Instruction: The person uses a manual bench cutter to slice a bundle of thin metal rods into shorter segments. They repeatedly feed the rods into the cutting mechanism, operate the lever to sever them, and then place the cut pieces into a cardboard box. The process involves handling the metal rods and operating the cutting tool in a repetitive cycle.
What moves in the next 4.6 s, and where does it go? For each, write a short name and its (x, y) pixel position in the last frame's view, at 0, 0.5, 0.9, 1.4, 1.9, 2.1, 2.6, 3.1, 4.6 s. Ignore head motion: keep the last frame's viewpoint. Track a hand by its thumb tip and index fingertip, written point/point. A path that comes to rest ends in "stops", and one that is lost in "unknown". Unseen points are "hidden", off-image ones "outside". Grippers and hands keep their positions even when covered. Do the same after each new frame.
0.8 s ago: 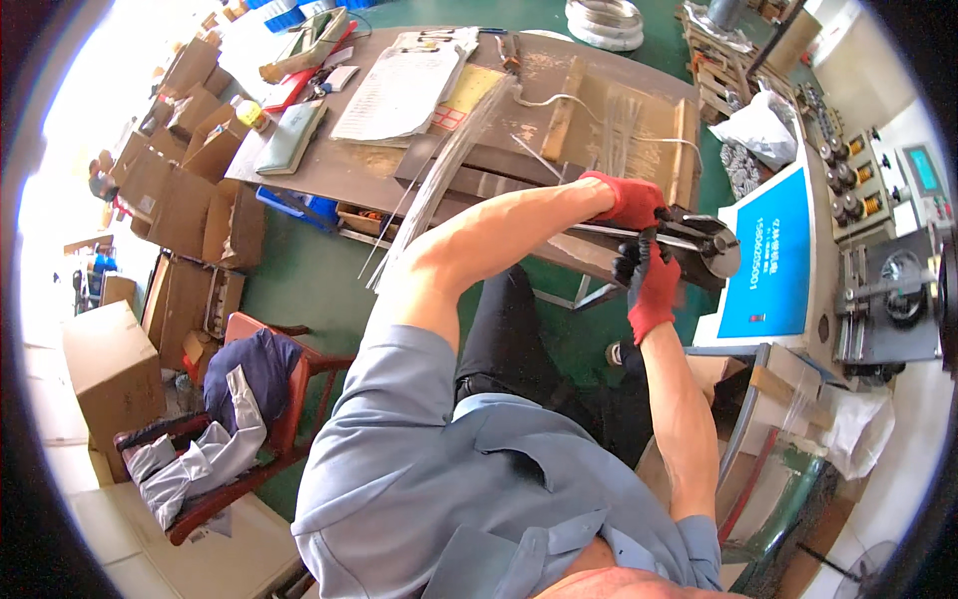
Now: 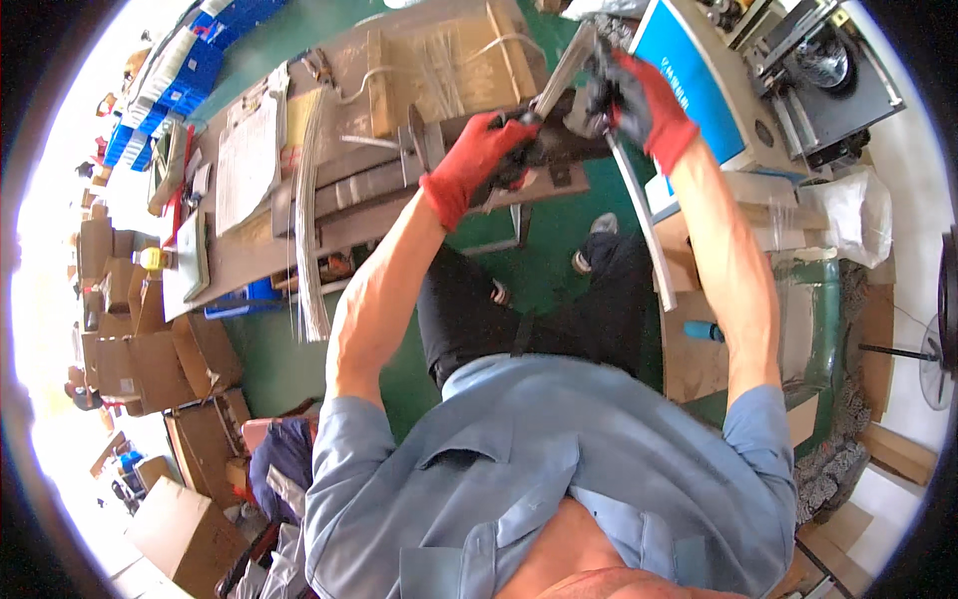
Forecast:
short bundle of thin metal rods: (561, 75) (555, 64) (530, 69) (468, 56) (441, 70) (452, 92) hidden hidden hidden
long bundle of thin metal rods: (307, 210) (307, 210) (307, 210) (307, 210) (307, 210) (307, 210) (307, 210) (303, 222) (525, 47)
left hand: (535, 122)/(534, 138) (550, 103)/(552, 115) (526, 114)/(529, 115) (406, 69)/(440, 39) (439, 54)/(464, 62) (456, 71)/(479, 71) (328, 70)/(299, 60) (326, 238)/(301, 251) (475, 127)/(483, 131)
right hand: (601, 54)/(590, 51) (573, 12)/(567, 23) (550, 25)/(540, 24) (570, 46)/(573, 34) (546, 111)/(552, 77) (547, 111)/(552, 78) (565, 116)/(556, 83) (579, 100)/(566, 63) (512, 110)/(506, 118)

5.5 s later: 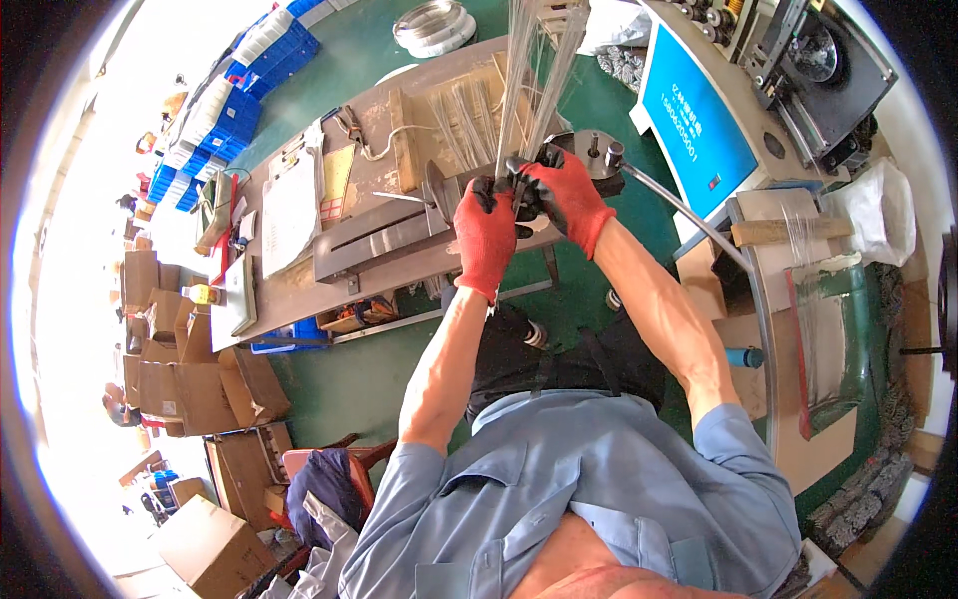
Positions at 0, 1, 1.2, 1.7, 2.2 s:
long bundle of thin metal rods: (509, 105) (362, 207) (337, 250) (344, 258) (335, 254)
long bundle of thin metal rods: (549, 97) (551, 151) (550, 149) (563, 104) (503, 88)
left hand: (499, 184)/(502, 184) (360, 292)/(350, 281) (345, 284)/(344, 285) (345, 285)/(348, 288) (501, 174)/(489, 146)
right hand: (519, 156)/(518, 167) (558, 138)/(550, 136) (563, 113)/(553, 120) (571, 82)/(565, 78) (484, 93)/(494, 84)

